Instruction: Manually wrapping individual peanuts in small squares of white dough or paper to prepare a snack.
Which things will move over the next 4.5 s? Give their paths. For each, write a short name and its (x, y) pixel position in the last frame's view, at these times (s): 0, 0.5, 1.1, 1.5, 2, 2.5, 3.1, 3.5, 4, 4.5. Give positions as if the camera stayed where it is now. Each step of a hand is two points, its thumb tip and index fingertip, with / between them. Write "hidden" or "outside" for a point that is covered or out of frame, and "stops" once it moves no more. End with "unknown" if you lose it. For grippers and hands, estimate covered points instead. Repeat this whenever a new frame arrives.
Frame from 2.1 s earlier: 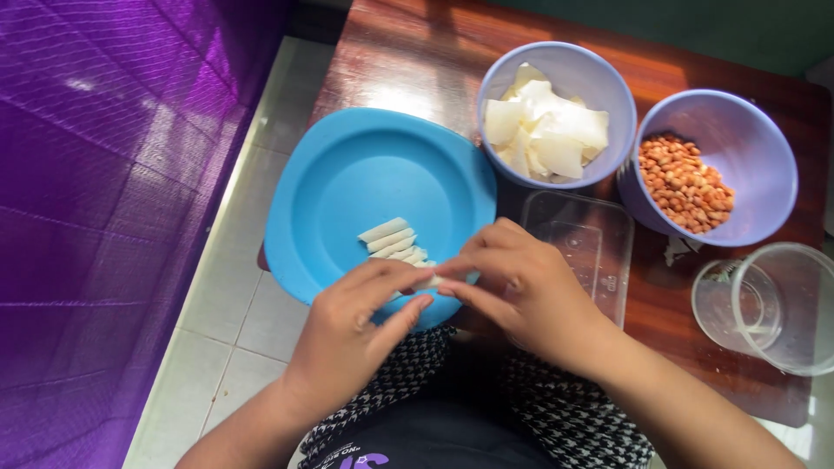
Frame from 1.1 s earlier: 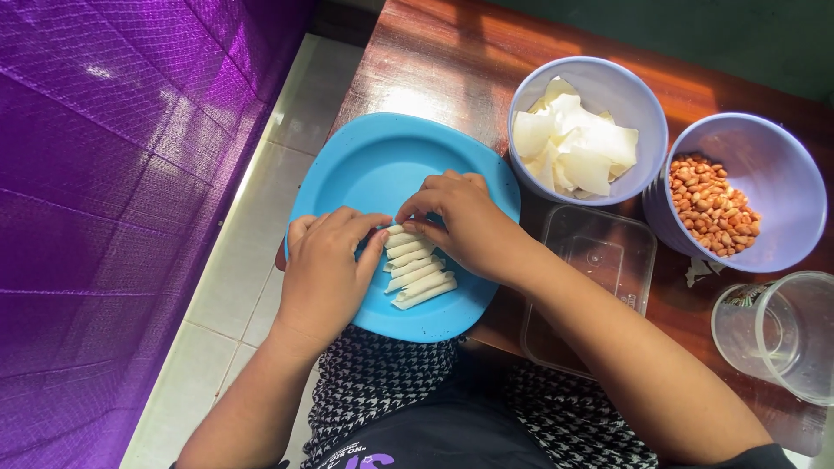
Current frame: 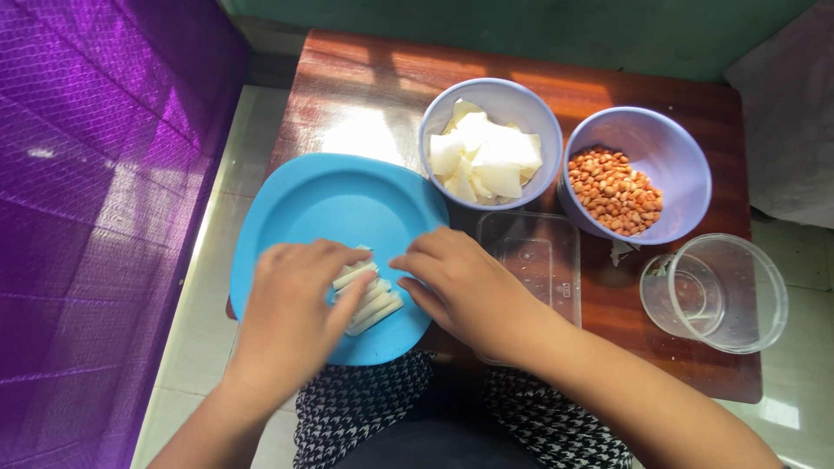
thin white dough wrapper: hidden (496, 144) (497, 126) (508, 161) (553, 260) (545, 306) (541, 303) (544, 297) stops
left hand: (372, 278)/(371, 258) (474, 159)/(467, 142) (486, 115)/(480, 122) (520, 153)/(505, 134) (534, 291)/(552, 222) (536, 340)/(551, 289) (540, 327)/(540, 285) (543, 324)/(540, 289) (606, 375)/(611, 333) (596, 192)/(599, 179)
right hand: (403, 284)/(391, 266) (520, 172)/(517, 153) (503, 128)/(501, 131) (518, 163)/(511, 149) (579, 256)/(570, 241) (574, 338)/(571, 320) (567, 316)/(560, 301) (554, 327)/(554, 307) (674, 326)/(677, 303) (605, 223)/(615, 187)

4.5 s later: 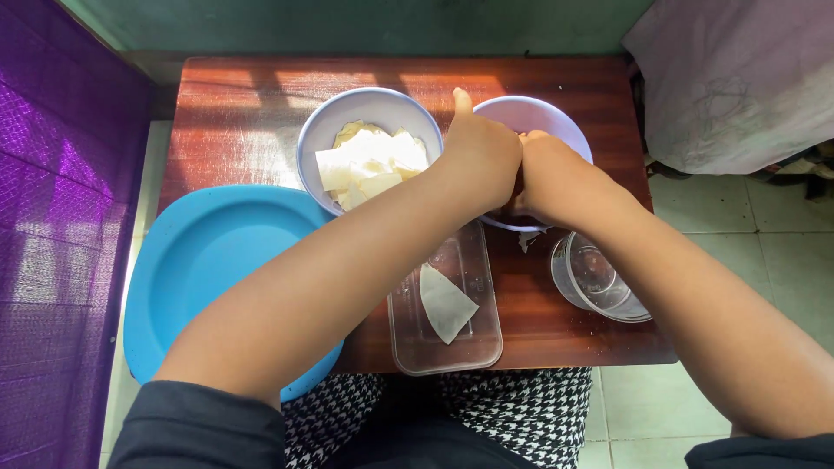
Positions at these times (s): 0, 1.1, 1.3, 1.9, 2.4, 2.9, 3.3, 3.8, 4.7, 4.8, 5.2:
thin white dough wrapper: (446, 304) (446, 304) (446, 304) (446, 304) (446, 304) (438, 299) (432, 295) (431, 300) stops
pinch of peanuts: hidden hidden (503, 149) (517, 166) (483, 317) (451, 329) (446, 323) (437, 333) hidden hidden hidden
left hand: (490, 182)/(495, 168) (464, 163)/(472, 158) (472, 168)/(474, 168) (476, 162)/(476, 157) (434, 385)/(427, 364) (447, 354)/(448, 347) (441, 343)/(441, 339) (438, 350)/(432, 350) (433, 346)/(433, 345) stops
right hand: (500, 213)/(506, 175) (510, 190)/(498, 177) (503, 196)/(496, 189) (520, 174)/(523, 161) (484, 330)/(484, 312) (454, 336)/(452, 330) (446, 329)/(446, 323) (439, 339)/(438, 331) (440, 346)/(435, 338) (438, 342)/(435, 338) (438, 338)/(432, 336)

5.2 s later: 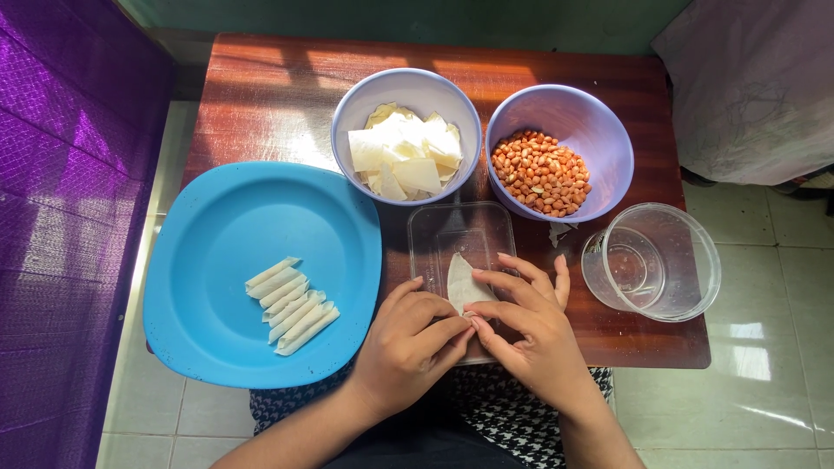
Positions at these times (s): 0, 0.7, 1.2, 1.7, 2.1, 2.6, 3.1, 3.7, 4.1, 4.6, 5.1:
left hand: (469, 327)/(467, 325) (467, 318)/(467, 314) (456, 319)/(469, 299) (459, 323)/(464, 315) (458, 319)/(460, 315) (463, 318)/(461, 308) (463, 312)/(462, 301) (466, 326)/(460, 315) (464, 314)/(461, 307) (463, 320)/(464, 300) (463, 315)/(461, 307)

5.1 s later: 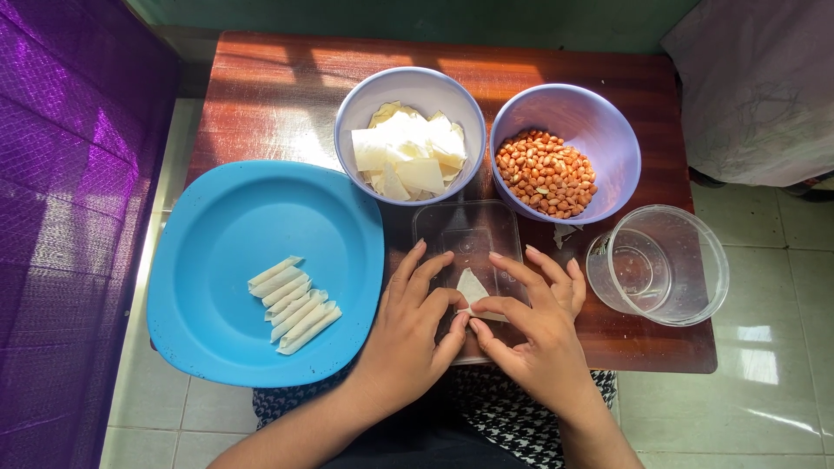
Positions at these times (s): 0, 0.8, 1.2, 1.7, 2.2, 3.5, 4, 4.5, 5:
right hand: (473, 322)/(476, 316) (473, 324)/(479, 318) (477, 316)/(477, 312) (477, 317)/(479, 312) (477, 321)/(480, 316) (512, 323)/(520, 295) (587, 285)/(617, 281) (507, 311)/(495, 291) (502, 298)/(478, 283)

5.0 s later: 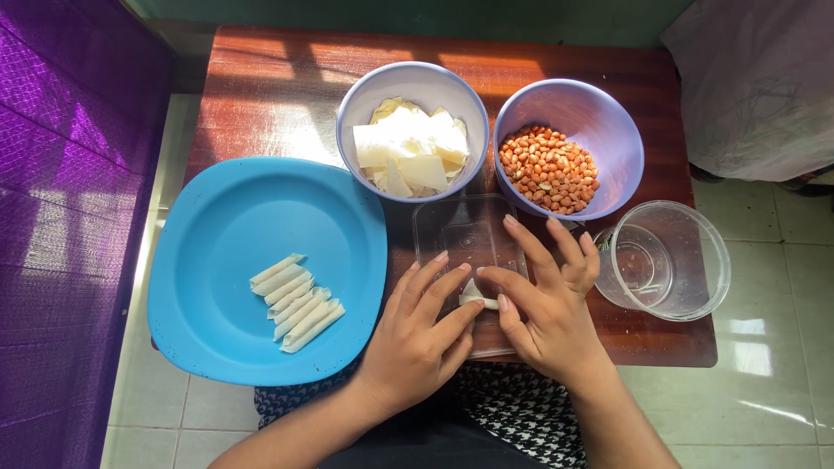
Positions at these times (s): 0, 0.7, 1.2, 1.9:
left hand: (468, 322)/(478, 304) (469, 319)/(479, 293) (466, 317)/(472, 296) (468, 315)/(472, 285)
right hand: (505, 295)/(481, 280) (482, 305)/(485, 291) (481, 302)/(486, 299) (483, 299)/(484, 289)

